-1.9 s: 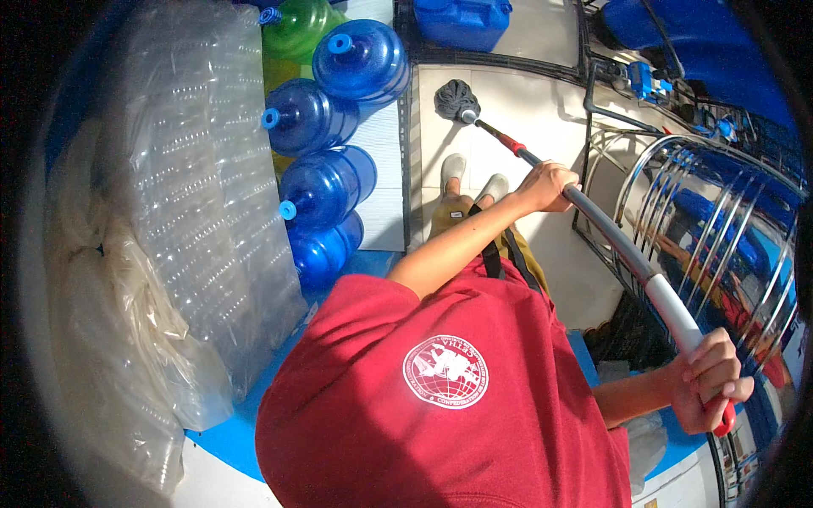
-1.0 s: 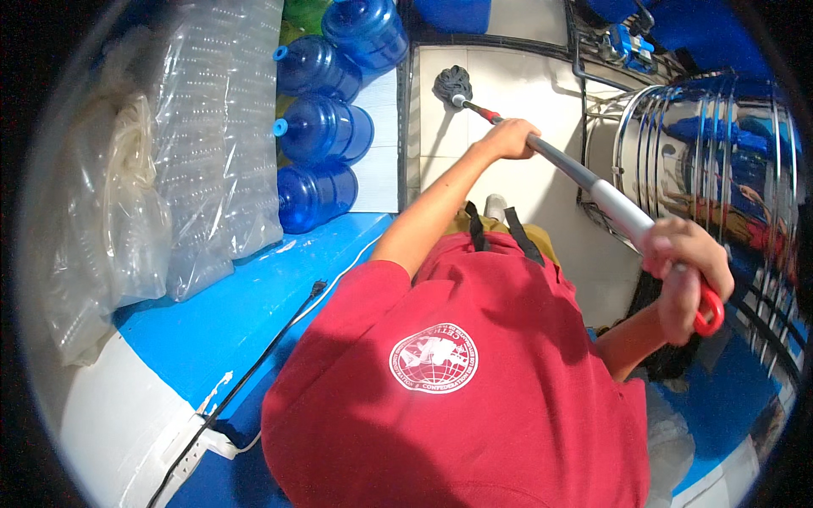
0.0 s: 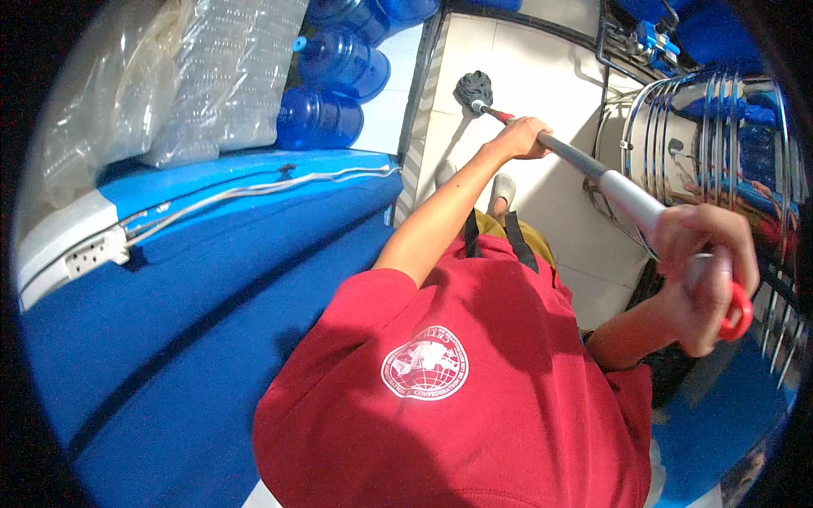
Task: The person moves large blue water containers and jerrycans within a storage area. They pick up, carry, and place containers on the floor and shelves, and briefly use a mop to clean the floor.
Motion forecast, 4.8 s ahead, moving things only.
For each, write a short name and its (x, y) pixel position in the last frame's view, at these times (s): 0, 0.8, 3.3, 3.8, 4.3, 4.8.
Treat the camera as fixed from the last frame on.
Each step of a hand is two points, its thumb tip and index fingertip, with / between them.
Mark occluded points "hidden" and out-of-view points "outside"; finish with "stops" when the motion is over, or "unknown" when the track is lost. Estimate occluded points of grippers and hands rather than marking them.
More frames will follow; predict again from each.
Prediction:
mop with grey and red handle: (549, 141) (495, 296) (583, 430) (532, 349) (539, 173) (610, 68)
left hand: (546, 149)/(541, 145) (507, 267)/(506, 264) unknown
right hand: (723, 261)/(691, 216) (543, 465)/(538, 451) (646, 499)/(669, 491) (540, 378)/(541, 382) (497, 210)/(494, 206) (578, 107)/(572, 84)

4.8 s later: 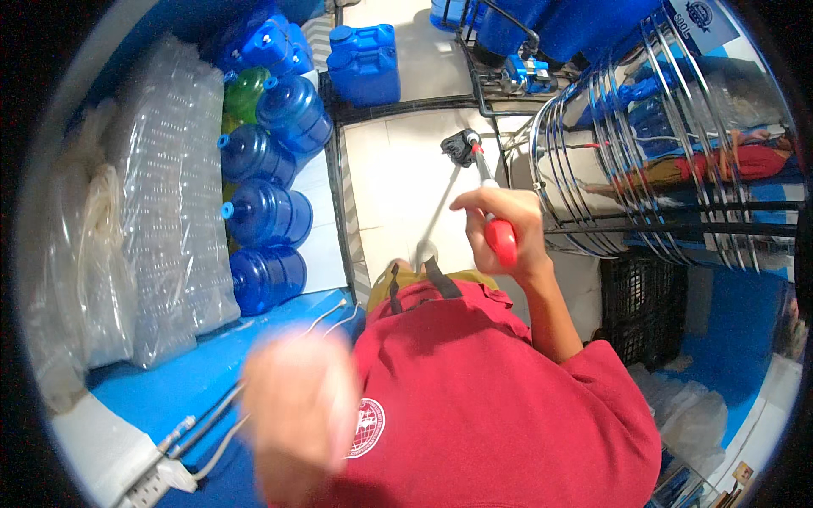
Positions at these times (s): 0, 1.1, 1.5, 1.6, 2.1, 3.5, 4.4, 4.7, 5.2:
mop with grey and red handle: (484, 173) (495, 211) (487, 151) (483, 145) (500, 132) outside outside outside outside
left hand: (429, 384)/(412, 329) (495, 256)/(493, 250) (498, 181)/(490, 174) (494, 171)/(486, 163) (493, 166)/(486, 165) (495, 40)/(492, 40) (453, 18)/(448, 17) (432, 9)/(428, 8) outside
right hand: (472, 222)/(460, 208) (524, 222)/(541, 205) (507, 201)/(509, 188) (497, 188)/(494, 174) (606, 91)/(600, 88) unknown

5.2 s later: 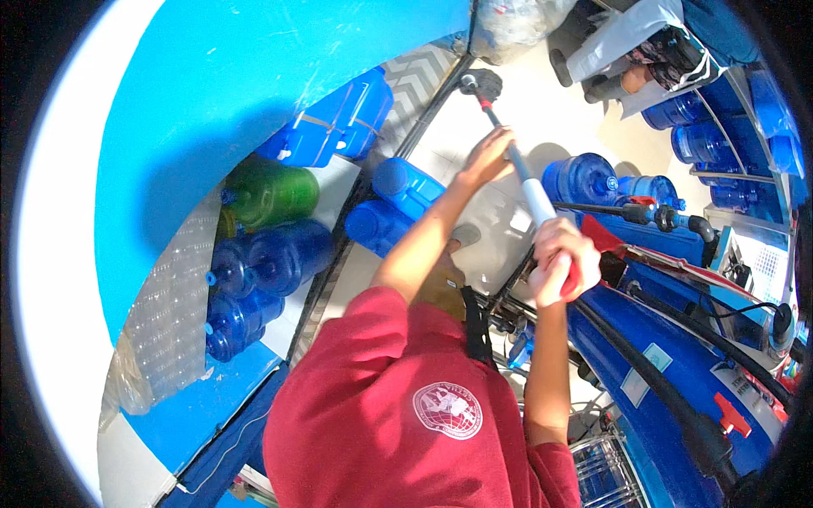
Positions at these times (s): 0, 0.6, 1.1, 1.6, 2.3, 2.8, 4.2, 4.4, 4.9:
mop with grey and red handle: (516, 159) (539, 258) (518, 310) (504, 178) (497, 408) (471, 498) (334, 307) (346, 295) (393, 247)
blue jerrycan: (409, 188) (409, 188) (409, 188) (409, 188) (409, 188) (409, 188) (415, 192) (415, 192) (462, 122)
left hand: (514, 158)/(513, 141) (562, 254)/(555, 251) (559, 305)/(542, 307) (521, 187)/(514, 179) (529, 369)/(516, 360) (508, 446)/(504, 439) (305, 307)/(306, 318) (315, 285)/(318, 297) (353, 215)/(354, 228)
right hand: (565, 252)/(551, 249) (648, 378)/(641, 368) (564, 469)/(563, 454) (493, 288)/(487, 276) outside outside (418, 216)/(424, 202) (412, 217)/(414, 208) (462, 139)/(465, 127)

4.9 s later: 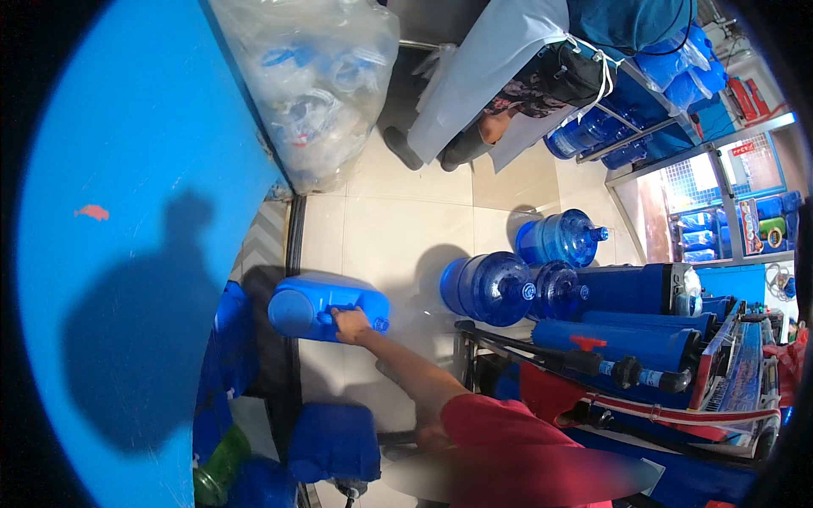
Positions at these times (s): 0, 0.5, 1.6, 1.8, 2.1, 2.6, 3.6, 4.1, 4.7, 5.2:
mop with grey and red handle: (351, 495) outside outside outside outside outside outside outside outside hidden
blue jerrycan: (328, 309) (331, 254) stops
blue jerrycan: (334, 442) (334, 442) (329, 431) (338, 396) (333, 338) (337, 341) (326, 332) stops
left hand: (296, 489)/(306, 499) outside outside outside outside outside outside outside (303, 482)/(306, 475) (153, 466)/(150, 451)
right hand: (340, 332)/(335, 314) (341, 262)/(338, 238) (338, 442)/(341, 430) (343, 405)/(346, 390) (343, 351)/(338, 334) (358, 375)/(353, 361) outside/(375, 502) (475, 499)/(480, 495) (469, 461)/(468, 461) (477, 388)/(474, 383)

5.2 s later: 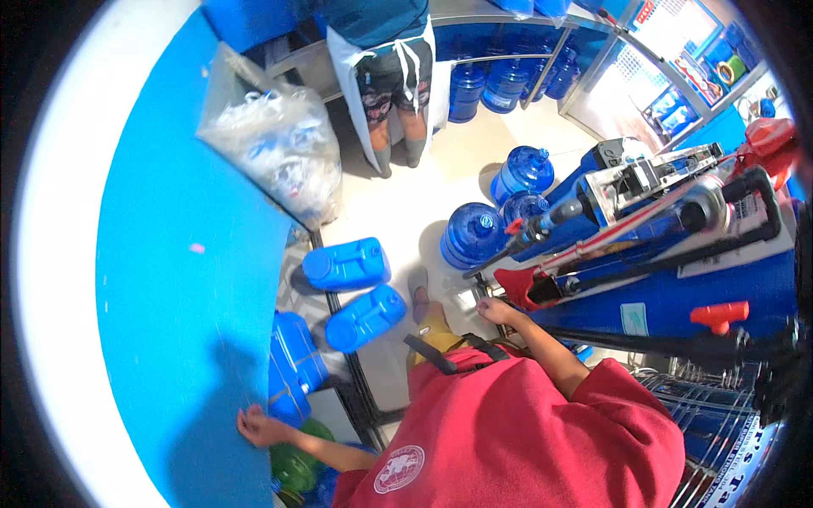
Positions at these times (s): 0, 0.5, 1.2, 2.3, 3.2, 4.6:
glass door with metal frame: (661, 70) (661, 70) (661, 70) (640, 36) (647, 43) (669, 36)
left hand: (243, 418)/(240, 410) (257, 249)/(262, 251) (500, 81)/(498, 84) (537, 39)/(538, 43) (592, 66)/(585, 71) (628, 21)/(626, 19)
right hand: (478, 311)/(477, 310) (439, 235)/(442, 238) (500, 202)/(497, 210) (589, 34)/(591, 31) (590, 60)/(590, 58) (593, 58)/(598, 56)

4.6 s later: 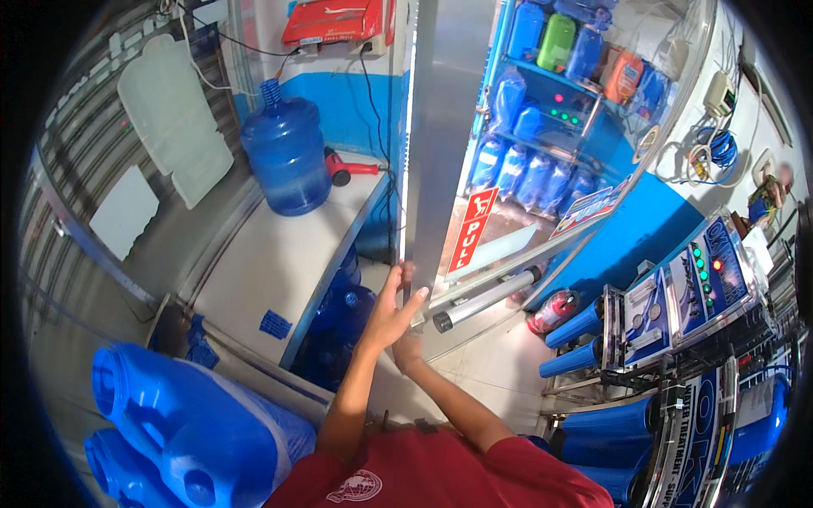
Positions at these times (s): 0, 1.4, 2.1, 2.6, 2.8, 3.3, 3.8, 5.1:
glass door with metal frame: (533, 203) (605, 394) (600, 337) (609, 286) (618, 292) (626, 305) (617, 277) (617, 277)
red heat gun: (346, 168) (346, 168) (346, 168) (346, 168) (346, 168) (335, 179) (330, 175) (328, 170)
large round blue water bottle: (286, 152) (286, 152) (286, 152) (286, 152) (286, 152) (286, 152) (286, 152) (272, 164)
left hand: (424, 292)/(411, 265) (551, 476)/(586, 459) (556, 432)/(579, 426) (304, 126)/(303, 121) (288, 114)/(282, 110) (366, 188)/(363, 175) (357, 181)/(356, 167) (255, 94)/(242, 107)
right hand: (395, 337)/(397, 317) (483, 451)/(487, 437) (546, 388)/(547, 385) (570, 384)/(562, 377) (576, 376)/(572, 366) (586, 335)/(582, 333) (553, 290)/(548, 294) (403, 200)/(399, 206)

